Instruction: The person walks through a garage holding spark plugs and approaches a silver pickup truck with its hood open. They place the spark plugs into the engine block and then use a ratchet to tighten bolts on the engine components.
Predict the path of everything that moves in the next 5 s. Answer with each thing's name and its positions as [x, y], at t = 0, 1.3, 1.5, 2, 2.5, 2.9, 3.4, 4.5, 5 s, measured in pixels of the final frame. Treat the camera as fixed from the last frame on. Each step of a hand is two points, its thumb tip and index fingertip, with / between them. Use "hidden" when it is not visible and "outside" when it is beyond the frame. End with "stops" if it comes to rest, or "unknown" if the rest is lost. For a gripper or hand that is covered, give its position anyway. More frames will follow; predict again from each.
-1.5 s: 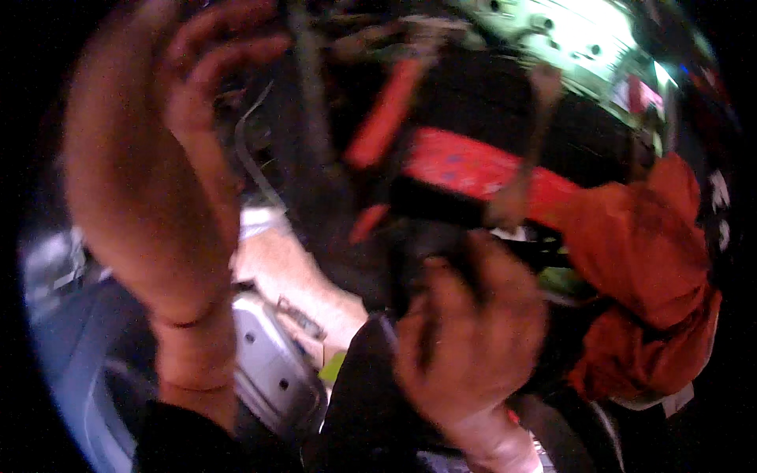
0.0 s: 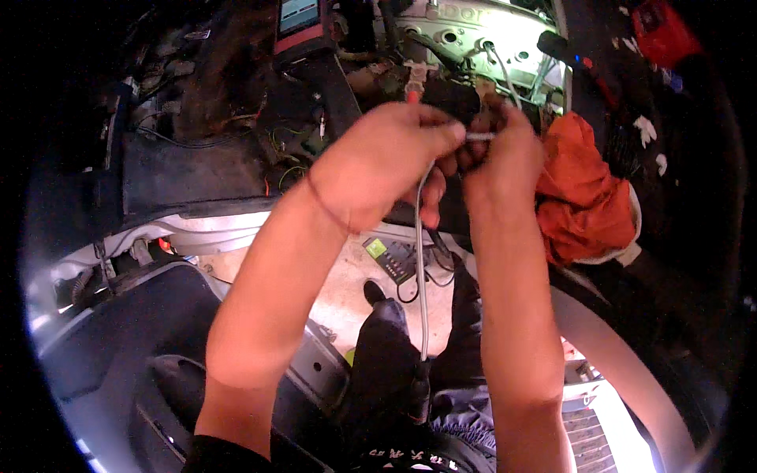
flexible metal pickup tool with black handle: [455, 135] [437, 35] [436, 44] [442, 50] [440, 63] [436, 68] [445, 58] [448, 59] [433, 89]
left hand: [465, 128]/[463, 149] [449, 42]/[447, 52] [434, 49]/[433, 60] [440, 60]/[443, 69] [458, 60]/[457, 79] [446, 72]/[453, 84] [449, 62]/[455, 75] [460, 65]/[467, 77] [454, 93]/[453, 98]
right hand: [505, 103]/[487, 96] [500, 57]/[488, 53] [505, 60]/[490, 50] [513, 66]/[497, 55] [503, 80]/[490, 72] [502, 86]/[491, 76] [512, 76]/[501, 66] [509, 71]/[499, 66] [511, 98]/[495, 90]

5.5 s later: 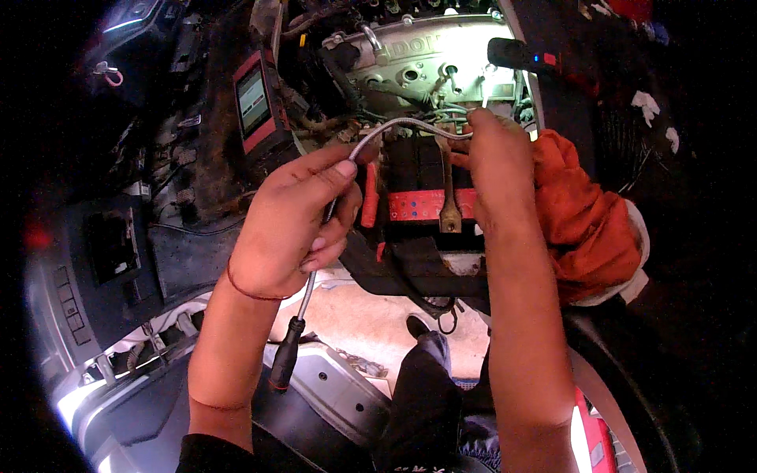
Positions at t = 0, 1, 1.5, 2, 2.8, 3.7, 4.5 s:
flexible metal pickup tool with black handle: [354, 155] [367, 194] [338, 118] [393, 109] [401, 162] [424, 149] [383, 179]
left hand: [351, 165]/[377, 159] [317, 190]/[345, 182] [340, 130]/[363, 129] [392, 111]/[413, 115] [411, 130]/[434, 134] [440, 121]/[457, 129] [388, 153]/[420, 150]
right hand: [469, 117]/[466, 123] [481, 96]/[489, 94] [456, 94]/[467, 95] [456, 103]/[481, 95] [461, 216]/[464, 191] [460, 217]/[462, 198] [474, 218]/[470, 195]

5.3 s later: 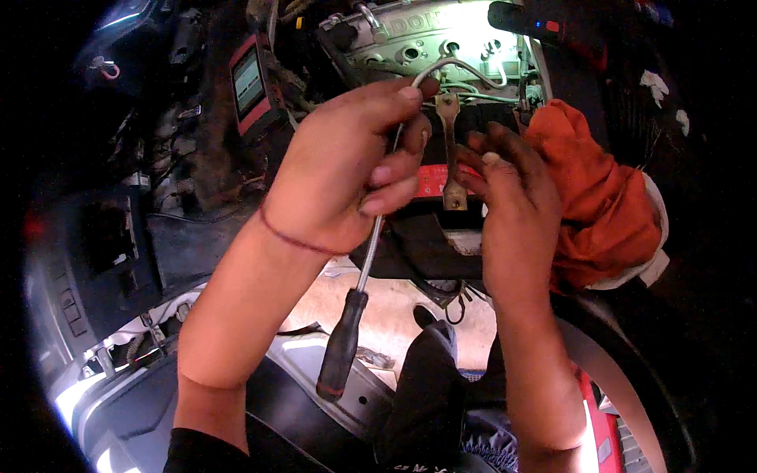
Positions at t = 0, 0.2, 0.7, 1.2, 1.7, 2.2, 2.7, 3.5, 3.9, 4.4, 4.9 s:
flexible metal pickup tool with black handle: [402, 121] [403, 117] [388, 104] [378, 111] [396, 89] [383, 97] [373, 96] [362, 71] [405, 92] [444, 92] [448, 90]
left hand: [410, 94]/[441, 93] [411, 88]/[436, 90] [391, 88]/[424, 88] [379, 100]/[418, 99] [400, 67]/[429, 70] [384, 85]/[420, 84] [365, 93]/[405, 92] [351, 71]/[389, 77] [406, 64]/[430, 69] [452, 66]/[463, 66] [446, 63]/[464, 64]
right hand: [496, 159]/[492, 134] [499, 166]/[495, 141] [508, 146]/[503, 120] [523, 121]/[514, 98] [519, 108]/[510, 92] [527, 110]/[516, 93] [509, 86]/[504, 91] [474, 80]/[475, 71] [487, 56]/[487, 54] [492, 71]/[485, 70] [496, 77]/[489, 76]

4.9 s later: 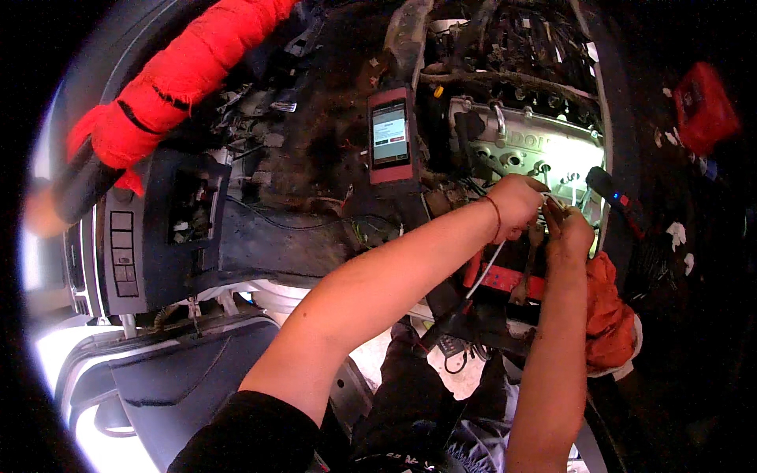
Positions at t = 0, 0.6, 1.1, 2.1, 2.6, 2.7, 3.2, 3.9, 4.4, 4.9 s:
flexible metal pickup tool with black handle: [532, 207] [517, 202] [512, 214] [526, 205] [528, 205] [529, 203] [532, 206] [521, 222] [524, 201] [527, 204]
left hand: [545, 197]/[553, 197] [531, 207]/[539, 204] [524, 219]/[532, 216] [538, 208]/[544, 211] [541, 207]/[546, 207] [544, 205]/[550, 206] [541, 206]/[547, 207] [530, 223]/[535, 220] [535, 193]/[542, 195] [535, 202]/[542, 203]
right hand: [566, 205]/[561, 201] [559, 214]/[554, 209] [553, 227]/[549, 220] [561, 214]/[557, 207] [561, 220]/[557, 211] [562, 217]/[558, 209] [559, 222]/[554, 214] [555, 239]/[551, 227] [560, 230]/[560, 218] [560, 237]/[561, 224]

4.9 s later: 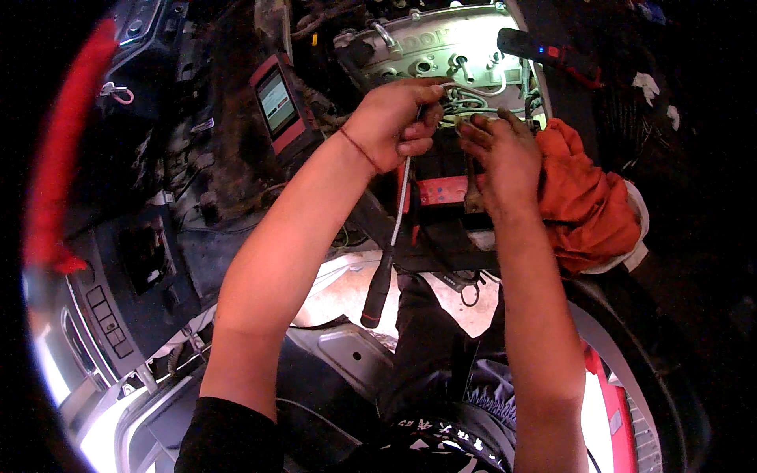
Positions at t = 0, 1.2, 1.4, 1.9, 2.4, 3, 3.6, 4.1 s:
flexible metal pickup tool with black handle: [432, 98] [442, 107] [442, 99] [440, 119] [431, 125] [437, 129] [450, 103] [463, 115]
left hand: [439, 91]/[451, 90] [451, 104]/[459, 102] [451, 94]/[461, 95] [448, 115]/[459, 109] [436, 123]/[451, 116] [441, 130]/[456, 122] [456, 94]/[467, 91] [450, 100]/[462, 97]
right hand: [493, 120]/[496, 108] [496, 127]/[485, 116] [495, 129]/[484, 119] [495, 129]/[483, 119] [517, 126]/[515, 116] [515, 118]/[515, 103] [492, 76]/[496, 90] [515, 72]/[511, 81]

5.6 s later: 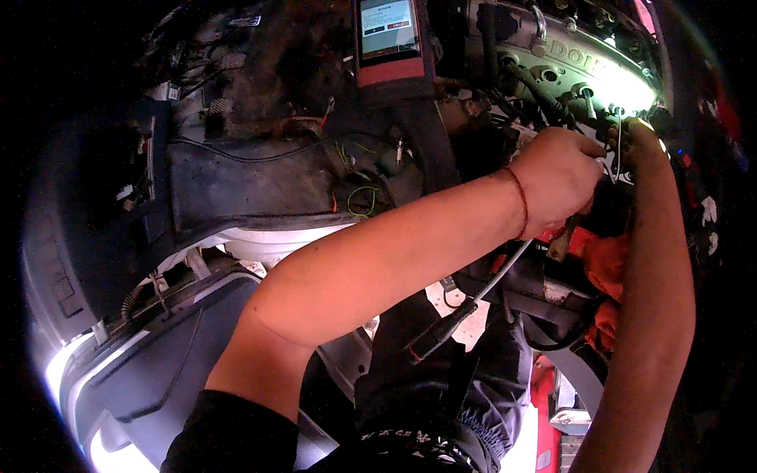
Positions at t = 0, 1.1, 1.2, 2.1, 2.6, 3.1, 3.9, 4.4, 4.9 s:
flexible metal pickup tool with black handle: [591, 166] [595, 173] [594, 173] [589, 178] [587, 181] [590, 185] [508, 261] [277, 264] [268, 111]
left hand: [606, 168]/[613, 173] [604, 173]/[609, 177] [605, 175]/[610, 177] [602, 180]/[606, 181] [596, 184]/[603, 180] [605, 186]/[609, 181] [497, 291]/[510, 250] [265, 288]/[283, 261] [265, 110]/[268, 102]
right hand: [623, 115]/[617, 119] [631, 115]/[624, 116] [628, 113]/[622, 115] [623, 109]/[617, 111] [626, 108]/[621, 110] [624, 109]/[619, 111] [600, 106]/[595, 109] [600, 130]/[597, 131] [611, 114]/[606, 116]

